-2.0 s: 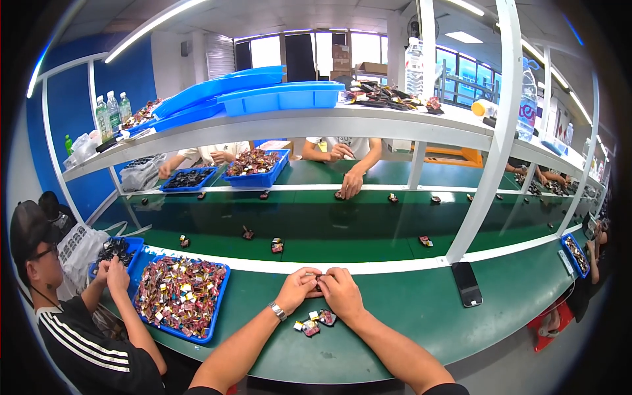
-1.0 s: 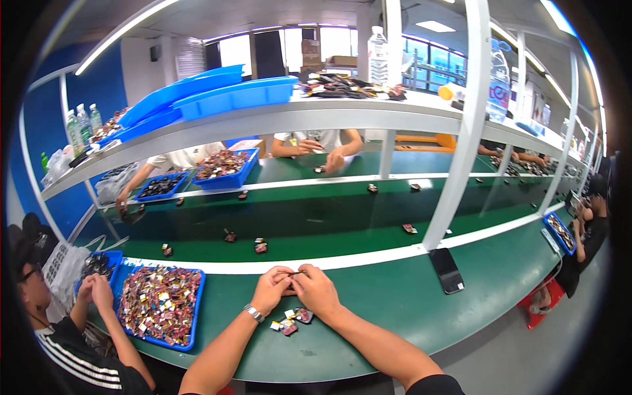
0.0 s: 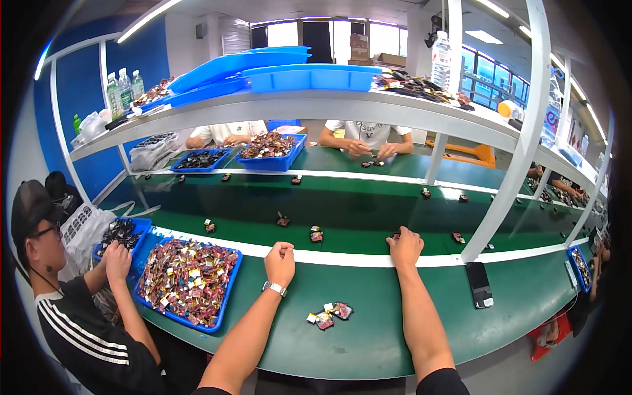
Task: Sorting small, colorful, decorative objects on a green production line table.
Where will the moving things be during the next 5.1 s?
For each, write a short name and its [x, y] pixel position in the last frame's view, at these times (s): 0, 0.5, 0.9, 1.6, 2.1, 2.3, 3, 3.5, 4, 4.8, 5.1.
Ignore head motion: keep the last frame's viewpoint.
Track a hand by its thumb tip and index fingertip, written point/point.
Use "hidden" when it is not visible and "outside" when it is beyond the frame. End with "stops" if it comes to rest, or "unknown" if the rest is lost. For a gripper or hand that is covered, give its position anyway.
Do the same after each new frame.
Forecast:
small pink and black packet with tags: [396, 236] [463, 240] stops
small pink and black packet with tags: [316, 235] [320, 237] [324, 287] [338, 271] [343, 275] [345, 276] [344, 275] [346, 276] [347, 273] stops
left hand: [292, 249]/[293, 248] [300, 253]/[301, 253] [324, 262]/[333, 273] [328, 271]/[333, 264] [330, 277]/[336, 264] [331, 278]/[337, 265] [328, 272]/[334, 266] [327, 273]/[332, 267] stops
right hand: [390, 239]/[400, 230] [319, 244]/[334, 227] [333, 291]/[331, 260] [337, 279]/[337, 272] [339, 279]/[338, 275] [339, 281]/[340, 278] [334, 280]/[334, 275] [333, 280]/[332, 274] [332, 281]/[330, 274] [329, 280]/[327, 273] [335, 277]/[334, 271]

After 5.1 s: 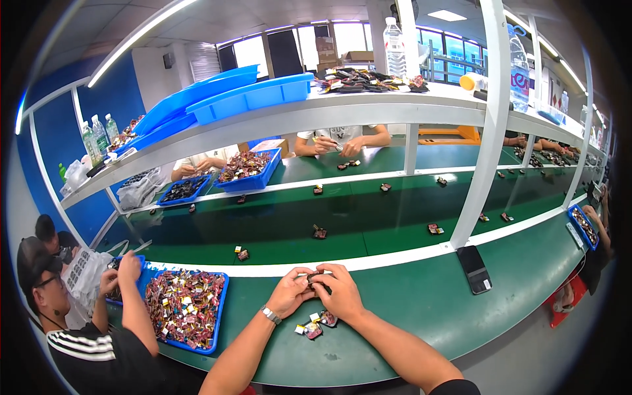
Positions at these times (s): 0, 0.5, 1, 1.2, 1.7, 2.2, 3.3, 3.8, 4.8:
small pink and black packet with tags: [314, 279] [310, 281] [314, 283] [318, 285] [369, 236] [382, 235] stops
small pink and black packet with tags: [319, 232] [319, 232] [319, 232] [319, 232] [319, 232] [307, 236] [285, 297] [285, 299] [298, 293]
left hand: [308, 279]/[311, 273] [310, 280]/[313, 271] [313, 280]/[314, 274] [317, 281]/[317, 276] [314, 276]/[316, 271] [313, 276]/[316, 273] [317, 283]/[323, 274] [317, 287]/[324, 276] [314, 283]/[319, 277]
right hand: [317, 285]/[315, 280] [317, 285]/[317, 278] [319, 283]/[318, 277] [322, 282]/[322, 275] [371, 231]/[376, 229] [342, 243]/[345, 222] [327, 291]/[325, 285] [324, 292]/[323, 288] [320, 289]/[316, 284]

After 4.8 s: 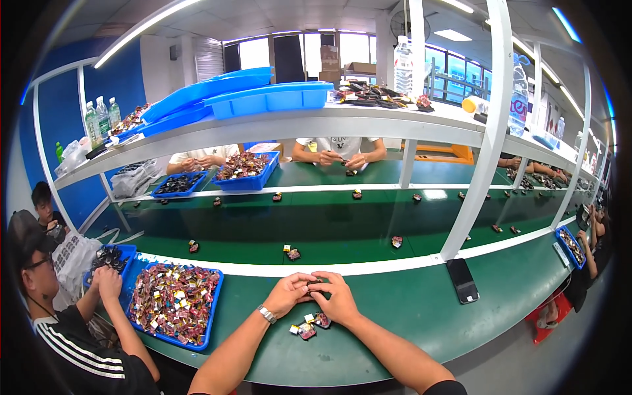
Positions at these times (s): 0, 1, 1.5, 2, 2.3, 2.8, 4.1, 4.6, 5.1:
small pink and black packet with tags: [315, 286] [308, 283] [315, 283] [336, 281] [324, 285] [310, 286] [403, 239] stops
small pink and black packet with tags: [292, 253] [292, 253] [292, 253] [292, 253] [292, 253] [292, 253] [315, 288] [319, 288] [318, 284]
left hand: [309, 286]/[313, 280] [309, 283]/[314, 275] [308, 284]/[312, 275] [307, 282]/[310, 276] [310, 283]/[313, 277] [313, 284]/[315, 279] [297, 275]/[309, 281] [302, 280]/[310, 274] [302, 282]/[306, 274]
right hand: [314, 292]/[311, 287] [316, 286]/[315, 282] [317, 288]/[313, 282] [316, 283]/[317, 276] [319, 283]/[318, 275] [319, 283]/[319, 277] [316, 293]/[312, 269] [313, 289]/[311, 276] [311, 289]/[310, 283]

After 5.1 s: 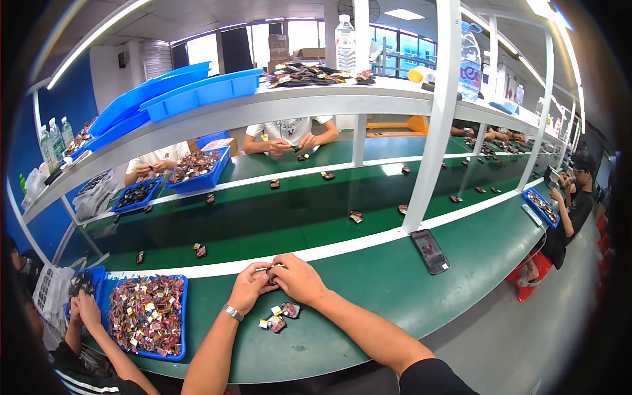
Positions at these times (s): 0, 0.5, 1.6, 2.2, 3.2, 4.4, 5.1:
small pink and black packet with tags: [272, 276] [274, 276] [275, 277] [274, 274] [272, 275] [277, 276] [330, 226]
right hand: [277, 279]/[275, 274] [284, 281]/[281, 278] [278, 280]/[275, 276] [274, 282]/[271, 277] [278, 275]/[278, 270] [278, 273]/[277, 265] [329, 225]/[332, 220]

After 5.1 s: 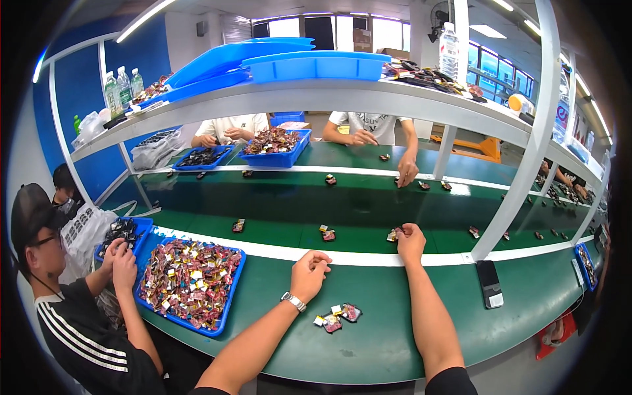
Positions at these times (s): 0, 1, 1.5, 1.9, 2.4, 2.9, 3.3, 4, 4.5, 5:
small pink and black packet with tags: [397, 234] [418, 236] stops
small pink and black packet with tags: [327, 233] [342, 284] [344, 282] [345, 281] [345, 282] [343, 280] [346, 277] stops
left hand: [323, 262]/[326, 260] [339, 270]/[350, 276] [338, 279]/[347, 270] [339, 287]/[347, 271] [338, 283]/[345, 274] [337, 278]/[342, 270] [336, 276]/[342, 269] unknown
right hand: [396, 232]/[401, 228] [353, 291]/[351, 262] [351, 290]/[349, 281] [347, 287]/[346, 282] [345, 289]/[344, 284] [344, 284]/[342, 280] [343, 283]/[340, 278] unknown

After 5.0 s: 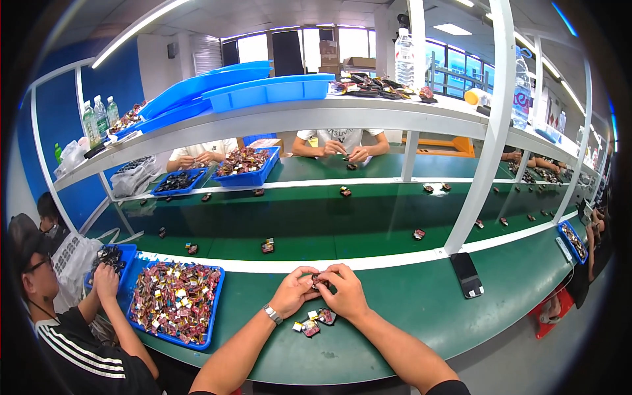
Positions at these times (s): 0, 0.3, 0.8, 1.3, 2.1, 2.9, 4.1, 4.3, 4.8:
small pink and black packet with tags: [318, 281] [321, 282] [322, 285] [361, 242] [392, 240] stops
small pink and black packet with tags: [268, 246] [268, 246] [268, 246] [268, 246] [258, 268] [292, 293] [309, 293] [310, 293] [314, 289]
left hand: [311, 281]/[316, 272] [312, 281]/[317, 273] [314, 280]/[316, 274] [292, 266]/[294, 265] [287, 263]/[290, 263] [311, 278]/[319, 272] [316, 286]/[322, 275] [314, 282]/[320, 274] [311, 281]/[317, 273]
right hand: [322, 283]/[322, 278] [321, 283]/[323, 277] [320, 283]/[323, 272] [361, 238]/[367, 236] [310, 269]/[316, 256] [324, 288]/[322, 277] [324, 290]/[323, 288] [323, 289]/[322, 286] [318, 288]/[317, 283]

